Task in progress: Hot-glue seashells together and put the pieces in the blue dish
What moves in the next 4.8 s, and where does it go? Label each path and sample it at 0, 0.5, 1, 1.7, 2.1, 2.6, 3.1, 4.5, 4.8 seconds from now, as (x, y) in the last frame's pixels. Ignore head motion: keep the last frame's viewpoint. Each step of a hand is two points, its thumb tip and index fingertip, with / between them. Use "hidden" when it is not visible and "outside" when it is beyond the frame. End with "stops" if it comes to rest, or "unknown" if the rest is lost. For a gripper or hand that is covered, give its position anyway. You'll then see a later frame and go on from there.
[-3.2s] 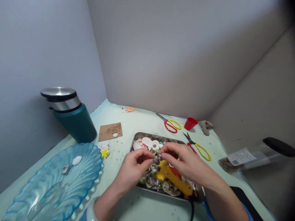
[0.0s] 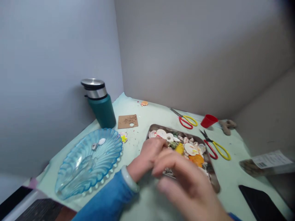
glued cluster of brown spiral shells: hidden hidden hidden (172, 152) (174, 143) (171, 144) (170, 141) (174, 145) (175, 145)
left hand: (165, 150)/(167, 153) (167, 142)/(172, 140) (171, 138)/(176, 137) (172, 148)/(171, 143) (173, 145)/(170, 143) (169, 139)/(166, 142) (168, 139)/(166, 143) (172, 146)/(174, 139) (173, 148)/(173, 144)

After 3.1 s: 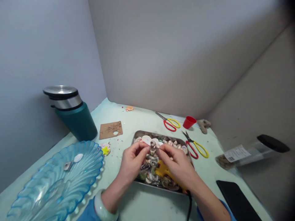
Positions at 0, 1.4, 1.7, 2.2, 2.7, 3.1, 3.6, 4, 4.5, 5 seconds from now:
glued cluster of brown spiral shells: (153, 149) (158, 152) (158, 153) (155, 151) (155, 153) (155, 154) (155, 158) stops
left hand: (150, 147)/(149, 151) (155, 155)/(157, 147) (156, 157)/(157, 151) (156, 155)/(155, 149) (156, 157)/(153, 154) (156, 158)/(155, 155) (152, 158)/(157, 158) (155, 161)/(155, 147) (153, 159)/(158, 153) (153, 159)/(159, 155)
right hand: (159, 150)/(162, 159) (162, 151)/(165, 162) (162, 149)/(166, 162) (160, 153)/(158, 153) (160, 154)/(158, 153) (160, 156)/(157, 154) (162, 159)/(157, 156) (163, 157)/(160, 154) (164, 159)/(159, 154) (164, 160)/(159, 156)

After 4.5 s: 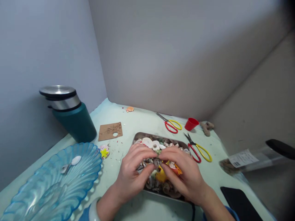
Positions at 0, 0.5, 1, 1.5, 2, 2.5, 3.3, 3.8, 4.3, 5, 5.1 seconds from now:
glued cluster of brown spiral shells: (156, 163) (156, 163) (159, 162) (156, 157) (156, 155) (155, 154) (155, 156) (155, 157) (155, 158) (158, 159) (156, 157)
left hand: (154, 164)/(159, 158) (154, 164)/(160, 160) (152, 160)/(157, 160) (150, 154)/(151, 157) (151, 154)/(150, 156) (152, 154)/(151, 159) (149, 154)/(149, 160) (151, 154)/(151, 159) (153, 157)/(154, 162) (154, 157)/(155, 155) (153, 154)/(153, 153)
right hand: (165, 164)/(160, 159) (165, 165)/(160, 161) (162, 160)/(162, 159) (162, 156)/(158, 157) (162, 154)/(160, 157) (162, 153)/(162, 159) (161, 156)/(160, 162) (160, 156)/(160, 162) (159, 161)/(157, 166) (161, 158)/(159, 158) (162, 157)/(159, 157)

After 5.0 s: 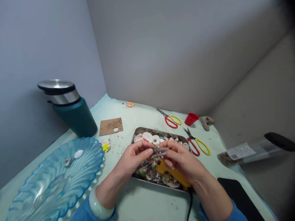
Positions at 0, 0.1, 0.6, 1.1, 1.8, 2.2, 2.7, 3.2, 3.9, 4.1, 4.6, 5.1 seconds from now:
glued cluster of brown spiral shells: (158, 152) (156, 150) (156, 148) (156, 152) (154, 150) (154, 150) (151, 154) (85, 151) (79, 156) stops
left hand: (154, 150)/(155, 148) (152, 147)/(153, 146) (151, 144)/(152, 144) (154, 150)/(153, 149) (153, 148)/(150, 149) (155, 148)/(152, 152) (148, 158)/(147, 160) (78, 151)/(81, 152) (152, 167)/(153, 155) (158, 157)/(158, 152) (156, 151)/(158, 152) (156, 146)/(155, 146)
right hand: (160, 151)/(159, 151) (161, 150)/(158, 150) (160, 149)/(159, 147) (160, 149)/(159, 150) (158, 147)/(160, 154) (158, 148)/(162, 156) (156, 152)/(156, 154) (154, 153)/(156, 158) (180, 146)/(164, 144) (189, 141)/(171, 141) (164, 166)/(161, 146) (178, 151)/(167, 141)

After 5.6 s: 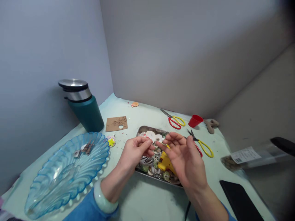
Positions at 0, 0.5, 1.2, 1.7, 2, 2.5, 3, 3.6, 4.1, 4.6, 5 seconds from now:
yellow hot glue gun: (167, 163) (167, 163) (167, 163) (167, 163) (167, 163) (171, 165) (182, 163) (181, 162) (181, 162) (181, 155) (181, 155)
small white ring-shaped shell: hidden hidden hidden hidden hidden hidden hidden hidden hidden (155, 148) (143, 141)
left hand: (155, 140)/(153, 144) (156, 142)/(158, 142) (135, 143)/(132, 149) (135, 142)/(133, 147) (141, 145)/(134, 146) (133, 147)/(134, 148) (132, 144)/(134, 145) (153, 150)/(159, 145) (145, 156)/(150, 156) (155, 155)/(155, 144) (146, 144)/(146, 136)
right hand: (190, 135)/(174, 135) (193, 138)/(176, 138) (208, 140)/(187, 139) (201, 143)/(184, 142) (189, 144)/(178, 148) (175, 174)/(177, 167) (187, 171)/(186, 164) (184, 169)/(185, 164) (187, 168)/(188, 164) (159, 154)/(156, 149) (157, 154)/(155, 151)

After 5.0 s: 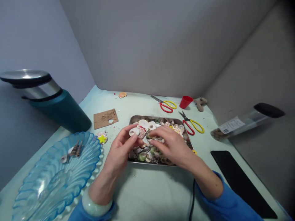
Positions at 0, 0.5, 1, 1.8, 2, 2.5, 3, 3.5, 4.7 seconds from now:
yellow hot glue gun: (176, 134) (176, 134) (176, 134) (176, 134) (176, 134) (176, 134) (176, 134) (171, 144) (184, 128)
small white ring-shaped shell: (135, 132) (132, 134) (148, 136) (148, 139) (150, 138) (150, 141) (149, 141) (147, 142) (138, 134)
left hand: (138, 135)/(137, 126) (135, 135)/(133, 131) (144, 144)/(149, 133) (147, 140)/(146, 140) (146, 140)/(145, 140) (150, 143)/(150, 139) (148, 142)/(149, 141) (146, 142)/(145, 142) (138, 134)/(137, 136)
right hand: (151, 141)/(149, 139) (152, 138)/(151, 140) (156, 140)/(156, 142) (155, 141)/(154, 143) (158, 139)/(159, 140) (157, 142)/(156, 144) (155, 142)/(153, 144) (165, 141)/(165, 135) (182, 136)/(172, 140)

